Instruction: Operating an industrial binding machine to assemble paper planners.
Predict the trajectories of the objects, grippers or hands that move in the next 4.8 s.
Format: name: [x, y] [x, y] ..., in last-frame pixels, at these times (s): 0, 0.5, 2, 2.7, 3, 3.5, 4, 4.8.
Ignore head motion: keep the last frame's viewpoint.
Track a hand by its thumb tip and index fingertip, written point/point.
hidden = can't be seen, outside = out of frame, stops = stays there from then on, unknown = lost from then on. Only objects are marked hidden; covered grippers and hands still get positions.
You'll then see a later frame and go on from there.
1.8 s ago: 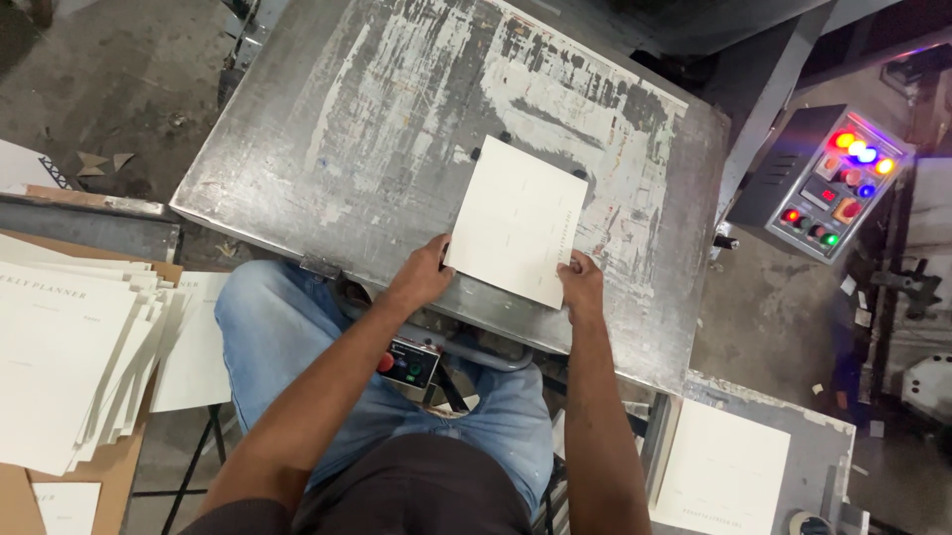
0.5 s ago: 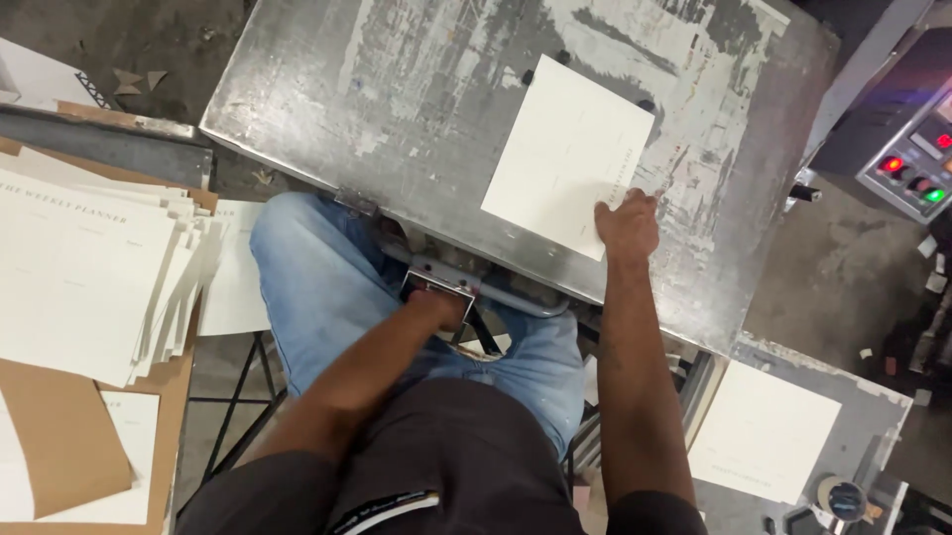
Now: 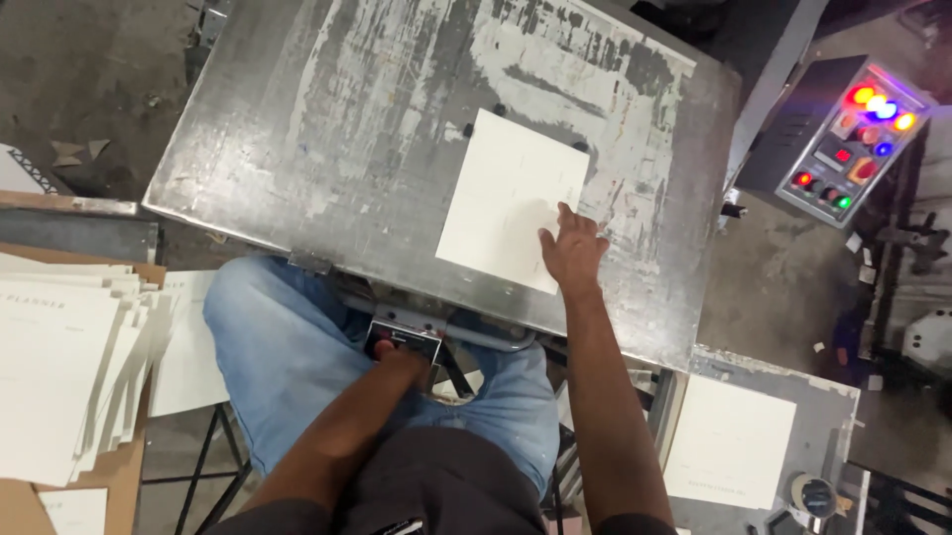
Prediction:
white planner sheet: [513, 201] [528, 205] [528, 205] [528, 205] [528, 205] [528, 205] [511, 231] [501, 290]
left hand: [421, 384]/[422, 371] [430, 382]/[436, 360] [429, 378]/[434, 358] [431, 371]/[434, 353] [436, 367]/[444, 354] [455, 372]/[455, 363] [463, 377]/[467, 372] [434, 311]/[451, 317]
right hand: [544, 235]/[563, 205] [548, 214]/[585, 192] [686, 448]/[705, 437] [683, 440]/[701, 432] [679, 434]/[697, 428] [671, 391]/[689, 390] [544, 184]/[548, 163] [533, 237]/[531, 213]

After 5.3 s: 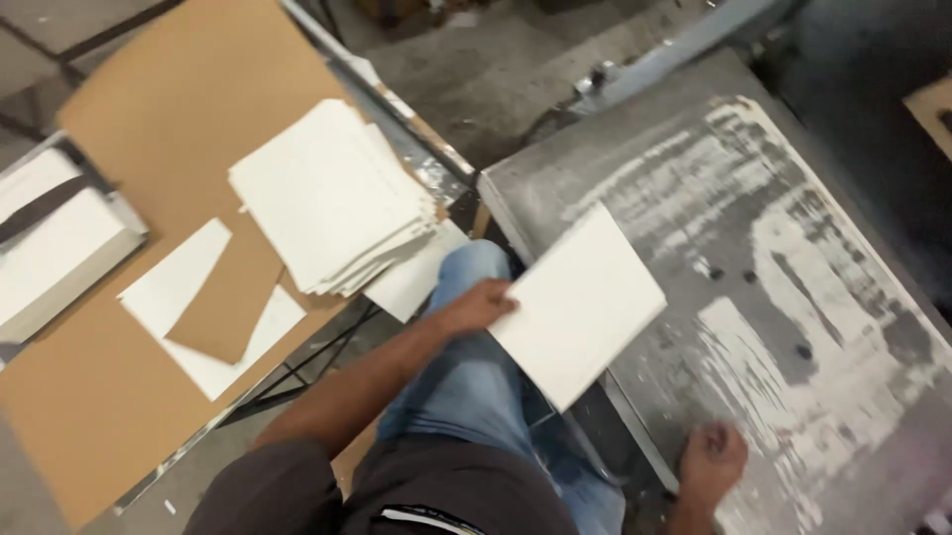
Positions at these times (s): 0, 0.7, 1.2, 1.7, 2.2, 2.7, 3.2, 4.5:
white planner sheet: [577, 306] [351, 167] hidden hidden hidden [358, 238] stops
white planner sheet: outside outside outside outside outside outside [645, 438] [703, 429]
left hand: [514, 305]/[515, 304] [332, 223]/[331, 227] [493, 267]/[488, 266] [493, 322]/[485, 315] [538, 404]/[540, 393] [562, 447]/[563, 447] [588, 437]/[592, 449] [637, 367]/[648, 353]
right hand: [697, 424]/[719, 417] [687, 436]/[709, 430] outside outside outside outside [620, 526]/[638, 514] [712, 495]/[741, 487]

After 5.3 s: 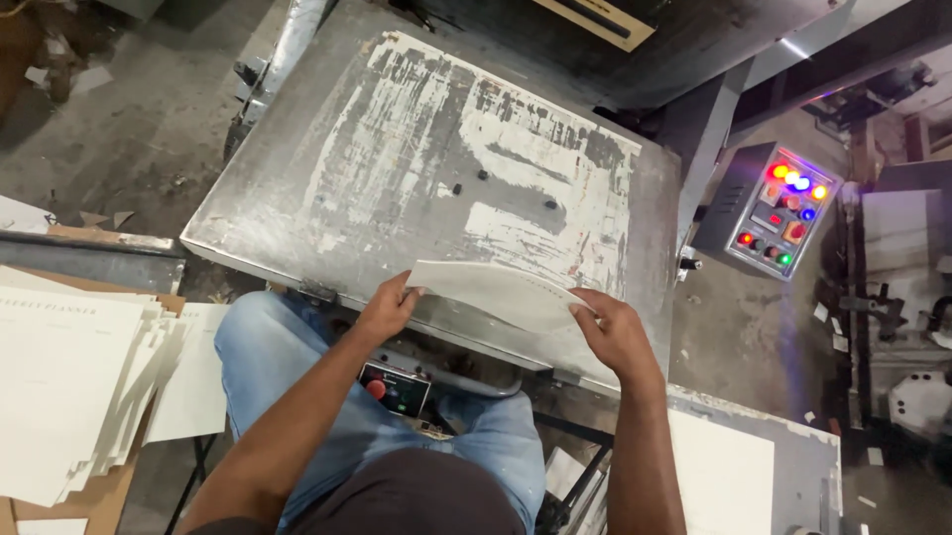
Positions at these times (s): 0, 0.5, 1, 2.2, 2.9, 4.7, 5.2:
white planner sheet: [497, 294] [522, 274] [500, 248] [491, 238] [490, 231] hidden hidden
left hand: [422, 289]/[426, 276] [437, 242]/[431, 218] [444, 284]/[448, 283] [440, 287]/[436, 260] [422, 374]/[425, 366] unknown
right hand: [574, 308]/[574, 290] [573, 332]/[567, 327] [540, 314]/[537, 311] [540, 288]/[543, 281] [526, 278]/[538, 274] unknown

